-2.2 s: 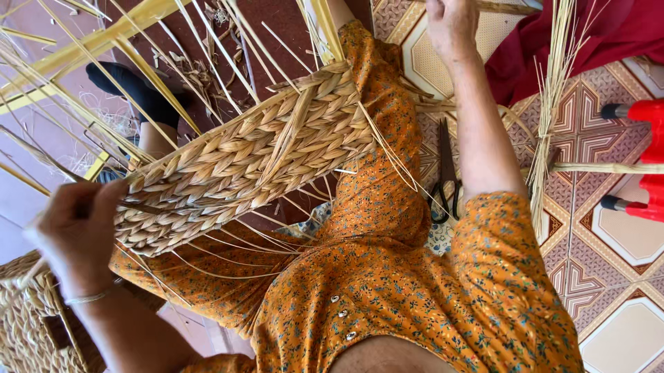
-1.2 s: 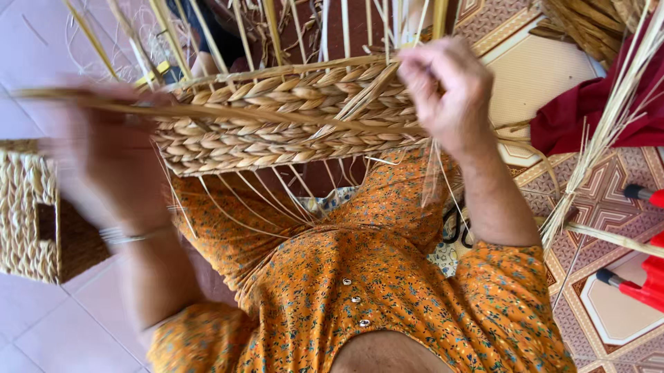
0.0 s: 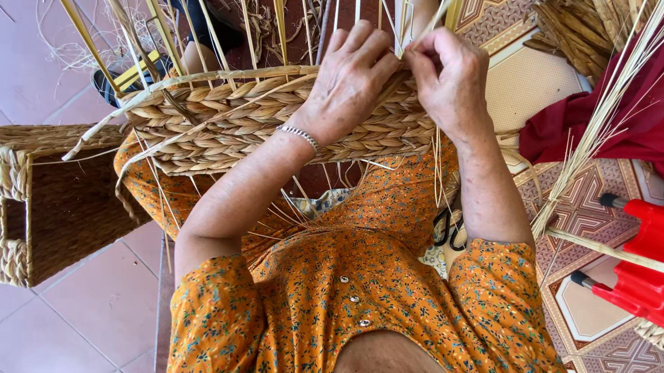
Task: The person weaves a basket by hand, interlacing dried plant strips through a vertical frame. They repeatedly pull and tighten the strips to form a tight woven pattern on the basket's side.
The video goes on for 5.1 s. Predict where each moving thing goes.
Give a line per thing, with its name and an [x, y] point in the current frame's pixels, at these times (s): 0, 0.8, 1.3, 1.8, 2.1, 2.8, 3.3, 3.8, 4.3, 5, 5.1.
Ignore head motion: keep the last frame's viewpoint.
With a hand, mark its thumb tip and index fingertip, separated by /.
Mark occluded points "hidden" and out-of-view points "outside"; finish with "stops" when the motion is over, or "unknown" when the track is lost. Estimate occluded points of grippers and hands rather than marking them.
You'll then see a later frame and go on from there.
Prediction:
dried brown plant strip: [244, 77] [224, 82] [296, 90] [278, 83] [232, 0] [254, 13] [218, 100] [228, 65] [216, 67] hidden hidden
left hand: [384, 82]/[382, 68] [340, 75]/[357, 49] [273, 106]/[274, 91] [261, 142]/[266, 122] [355, 53]/[357, 27] [333, 95]/[334, 59] [302, 92]/[299, 91] [290, 102]/[296, 96] [341, 95]/[350, 69] [308, 94]/[336, 101] [317, 109]/[331, 90]
right hand: [408, 49]/[417, 46] [386, 61]/[392, 54] [394, 55]/[397, 54] [395, 52]/[396, 49] [400, 57]/[395, 57] [376, 59]/[377, 59] [375, 45]/[382, 49] [372, 63]/[363, 52] [370, 65]/[375, 56] [358, 51]/[362, 52] [358, 59]/[361, 63]

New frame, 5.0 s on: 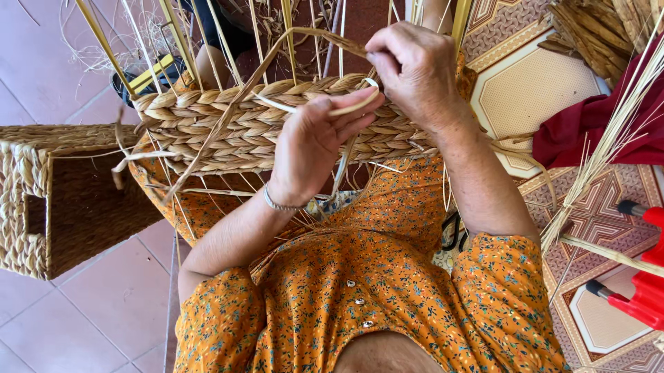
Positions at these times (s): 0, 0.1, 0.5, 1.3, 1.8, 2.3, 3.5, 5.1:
partly woven basket on yellow frame: [296, 122] [294, 122] [300, 121] [301, 121] [300, 122] [302, 121] [313, 117] [303, 123]
left hand: [319, 91]/[347, 99] [328, 106]/[342, 88] [294, 93]/[285, 97] [295, 82]/[274, 81] [334, 63]/[339, 40] [282, 67]/[324, 87] [194, 110]/[179, 78] [303, 31]/[302, 33]
right hand: [370, 49]/[374, 50] [370, 57]/[372, 61] [365, 55]/[377, 63] [349, 83]/[353, 69] [361, 68]/[364, 62] [353, 56]/[353, 46] [345, 42]/[339, 36] [351, 50]/[349, 55]

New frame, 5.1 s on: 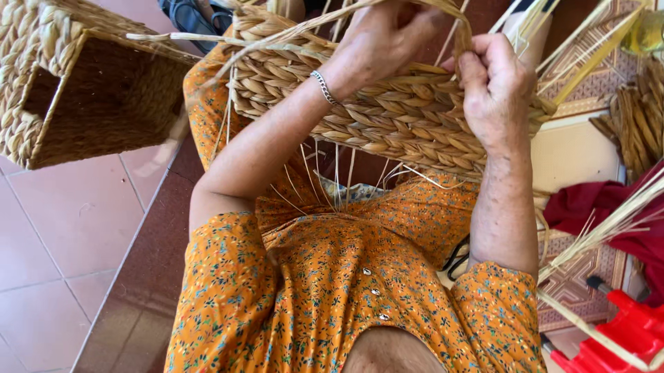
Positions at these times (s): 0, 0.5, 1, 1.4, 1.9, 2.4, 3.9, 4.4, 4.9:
partly woven basket on yellow frame: [379, 104] [396, 100] [416, 96] [418, 98] [421, 101] [408, 102] [491, 112] stops
left hand: [431, 13]/[424, 15] [389, 2]/[418, 36] [387, 43]/[386, 21] [355, 62]/[359, 44] [363, 73]/[338, 61] [412, 46]/[424, 35] outside outside [277, 48]/[286, 42]

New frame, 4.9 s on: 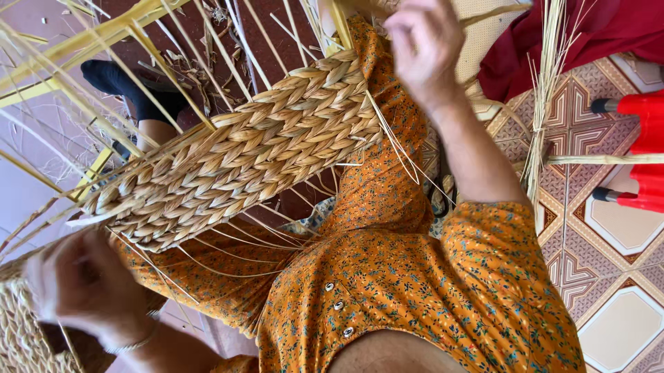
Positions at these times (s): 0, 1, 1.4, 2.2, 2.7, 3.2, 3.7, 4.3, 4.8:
partly woven basket on yellow frame: [239, 153] [235, 164] [230, 168] [216, 173] [237, 168] [235, 166] [239, 166] [236, 169] [221, 177]
dried brown plant strip: [472, 19] [162, 181] [116, 180] [147, 179] [128, 198] hidden hidden hidden hidden
right hand: [397, 23]/[400, 29] [238, 132]/[228, 123] [232, 114]/[226, 112] [215, 121]/[194, 125] [215, 125]/[209, 121] [204, 119]/[198, 117] [203, 126]/[219, 128] [206, 119]/[204, 112] [200, 145]/[187, 140]

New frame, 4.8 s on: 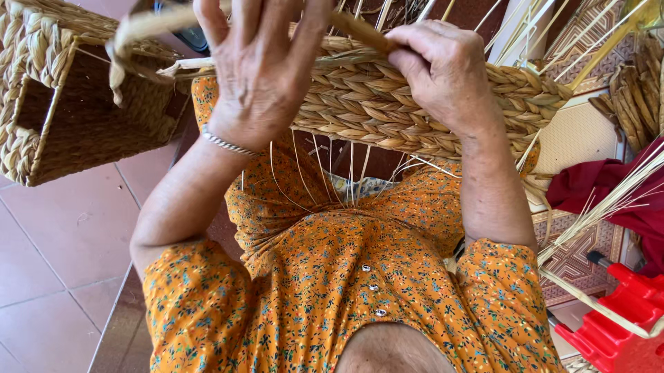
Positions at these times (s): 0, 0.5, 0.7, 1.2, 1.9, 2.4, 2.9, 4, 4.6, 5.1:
partly woven basket on yellow frame: [389, 104] [393, 103] [397, 107] [393, 102] [396, 100] [395, 103] [403, 96] [404, 101] [404, 105] [417, 98]
right hand: [393, 56]/[392, 41] [411, 37]/[404, 28] [401, 31]/[398, 24] [402, 27]/[410, 26] [379, 20]/[374, 30] [383, 24]/[389, 35] [374, 9]/outside [379, 33]/[379, 33] [358, 30]/[365, 40] [371, 9]/outside

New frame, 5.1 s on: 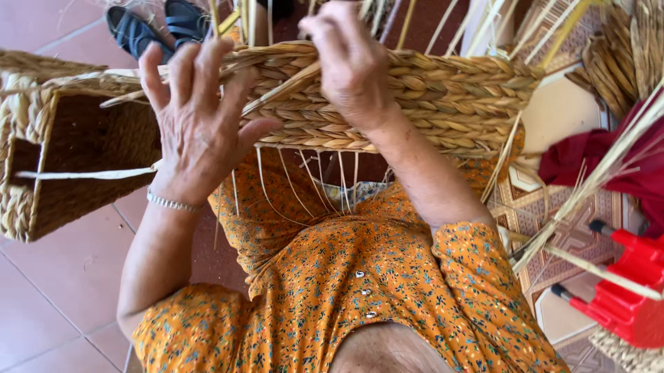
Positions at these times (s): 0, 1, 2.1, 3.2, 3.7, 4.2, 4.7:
partly woven basket on yellow frame: [379, 102] [370, 112] [350, 112] [352, 109] [369, 98] [391, 106] [376, 106]
left hand: [254, 119]/[237, 87] [240, 38]/[265, 54] [195, 67]/[203, 40] [223, 77]/[219, 42] [80, 28]/outside outside [293, 1]/outside
right hand: [320, 23]/[310, 15] [297, 39]/[296, 31] [274, 76]/[272, 56] [273, 49]/[281, 43] [299, 44]/[305, 42] [326, 31]/[333, 30] [301, 50]/[307, 37]

